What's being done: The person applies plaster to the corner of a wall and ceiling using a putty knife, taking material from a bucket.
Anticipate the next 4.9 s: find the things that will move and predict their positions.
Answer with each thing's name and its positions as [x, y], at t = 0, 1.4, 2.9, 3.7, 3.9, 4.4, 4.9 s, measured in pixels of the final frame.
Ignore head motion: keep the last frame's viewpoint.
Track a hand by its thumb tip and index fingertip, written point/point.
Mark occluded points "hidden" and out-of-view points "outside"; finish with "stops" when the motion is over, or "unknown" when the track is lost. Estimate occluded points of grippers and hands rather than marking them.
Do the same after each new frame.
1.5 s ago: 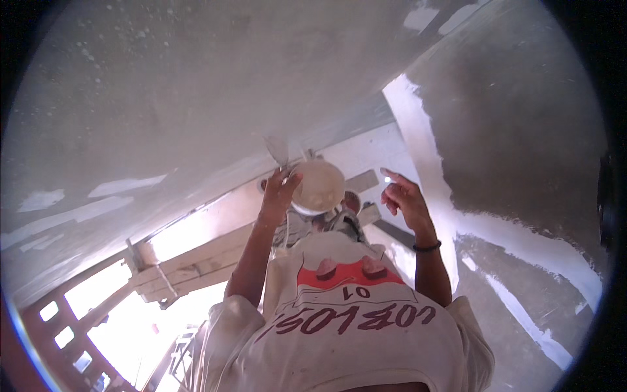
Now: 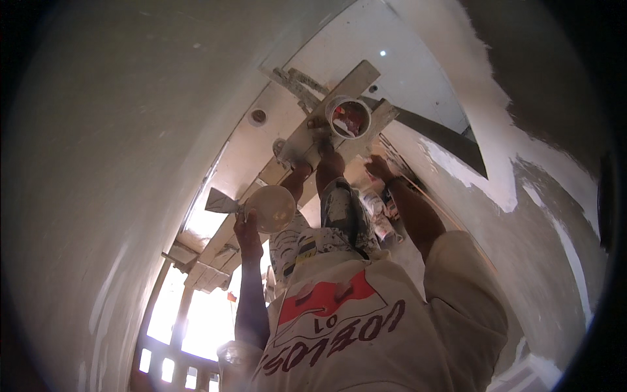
small round plaster tub: [270, 209] [279, 193] [281, 187] [278, 184] [277, 185] [277, 186] [278, 193]
metal putty knife: [227, 204] [237, 196] [241, 190] [239, 186] [239, 186] [239, 188] [237, 193]
left hand: [253, 213]/[253, 205] [262, 194]/[259, 189] [267, 189]/[262, 182] [264, 183]/[257, 179] [263, 184]/[258, 180] [264, 185]/[259, 180] [263, 193]/[259, 187]
right hand: [365, 165]/[365, 160] [352, 132]/[357, 125] [352, 127]/[351, 120] [344, 129]/[343, 115] [342, 128]/[341, 115] [342, 128]/[341, 119] [348, 134]/[347, 135]

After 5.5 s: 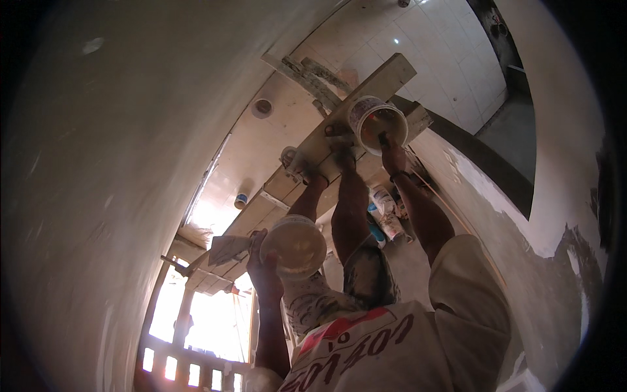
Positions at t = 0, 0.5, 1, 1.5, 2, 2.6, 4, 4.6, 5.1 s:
small round plaster tub: [294, 247] [292, 287] outside hidden hidden hidden hidden hidden hidden
metal putty knife: [235, 247] [211, 282] hidden hidden hidden hidden hidden hidden hidden
black sanding sponge: [384, 141] [398, 159] [394, 198] [446, 324] hidden hidden hidden hidden hidden
left hand: [272, 250]/[265, 233] [262, 291]/[250, 263] unknown
right hand: [381, 146]/[384, 141] [403, 153]/[397, 151] [392, 203]/[388, 188] [460, 352]/[433, 293] unknown

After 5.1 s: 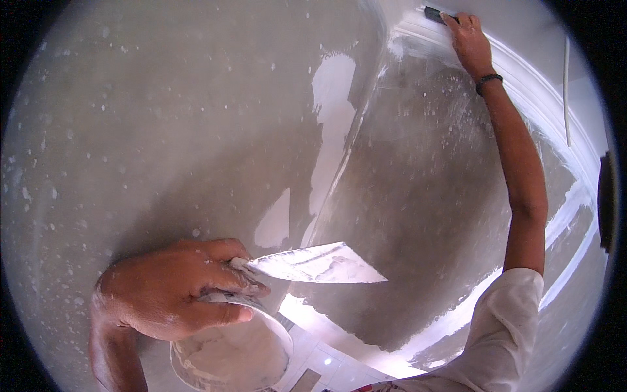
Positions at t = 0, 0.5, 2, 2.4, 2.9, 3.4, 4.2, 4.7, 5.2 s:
small round plaster tub: [232, 348] [232, 350] [228, 334] [225, 331] [225, 338] [220, 342] [224, 342] stops
metal putty knife: [299, 266] [307, 268] [235, 223] [210, 206] [209, 214] [200, 220] [215, 223] stops
black sanding sponge: [437, 16] [445, 13] [402, 42] [395, 8] outside outside [410, 20] [410, 14] [409, 27]
left hand: [247, 319]/[257, 292] [248, 321]/[259, 295] [240, 295]/[242, 275] [230, 289]/[230, 268] [229, 298]/[230, 272] [218, 300]/[224, 279] [232, 303]/[232, 277] stops
right hand: [458, 30]/[444, 12] [466, 31]/[453, 13] [395, 42]/[410, 44] [392, 4]/[401, 19] outside/[396, 6] outside [410, 27]/[425, 20] [412, 19]/[423, 12] [408, 36]/[422, 30]

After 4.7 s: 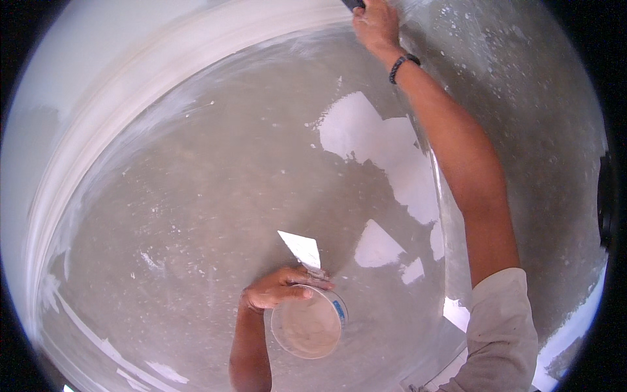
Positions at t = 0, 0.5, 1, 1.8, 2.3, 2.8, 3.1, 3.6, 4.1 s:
black sanding sponge: [354, 4] [369, 11] [363, 5] [368, 5] [320, 10] [334, 8] [320, 4] [292, 11] [327, 5]
right hand: [359, 5]/outside [377, 18]/[379, 1] [370, 7]/outside [371, 3]/outside [325, 11]/outside [333, 6]/[356, 7] outside [293, 8]/[314, 4] outside

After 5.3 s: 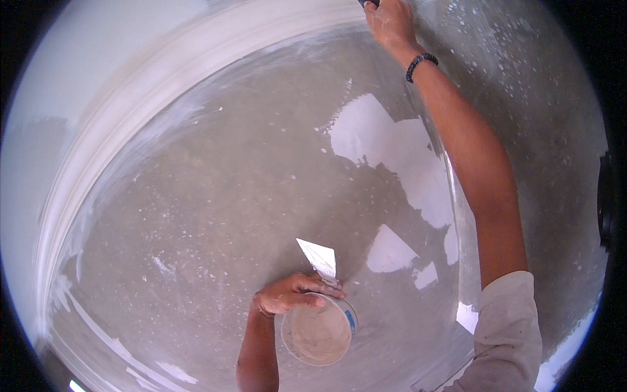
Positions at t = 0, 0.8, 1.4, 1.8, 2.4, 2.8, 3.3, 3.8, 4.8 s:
black sanding sponge: [368, 2] [333, 6] [296, 1] [368, 26] [325, 1] [333, 11] [344, 14] [330, 20] [362, 21]
right hand: [373, 1]/outside [335, 3]/outside [292, 2]/outside [361, 20]/[383, 19] outside outside/[363, 0] [344, 9]/[365, 7] [335, 13]/[352, 10] [360, 22]/[375, 13]

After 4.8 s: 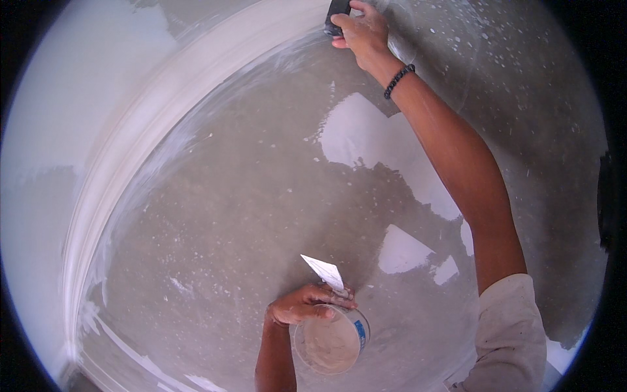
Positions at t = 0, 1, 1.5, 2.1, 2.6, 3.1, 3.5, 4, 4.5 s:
metal putty knife: [329, 275] [355, 280] [355, 275] [343, 279] [336, 273] stops
black sanding sponge: [337, 16] [398, 26] [375, 19] [345, 19] [331, 11] [332, 24] [330, 13] [340, 20] [304, 31]
left hand: [334, 318]/[351, 305] [346, 322]/[362, 309] [342, 319]/[360, 306] [340, 320]/[357, 306] stops
right hand: [334, 18]/[349, 4] [400, 38]/[399, 11] [378, 28]/[376, 7] [348, 18]/[353, 9] [332, 12]/[351, 9] [330, 27]/[350, 21] [331, 8]/[337, 6] [339, 20]/[350, 14] [303, 18]/[312, 15]

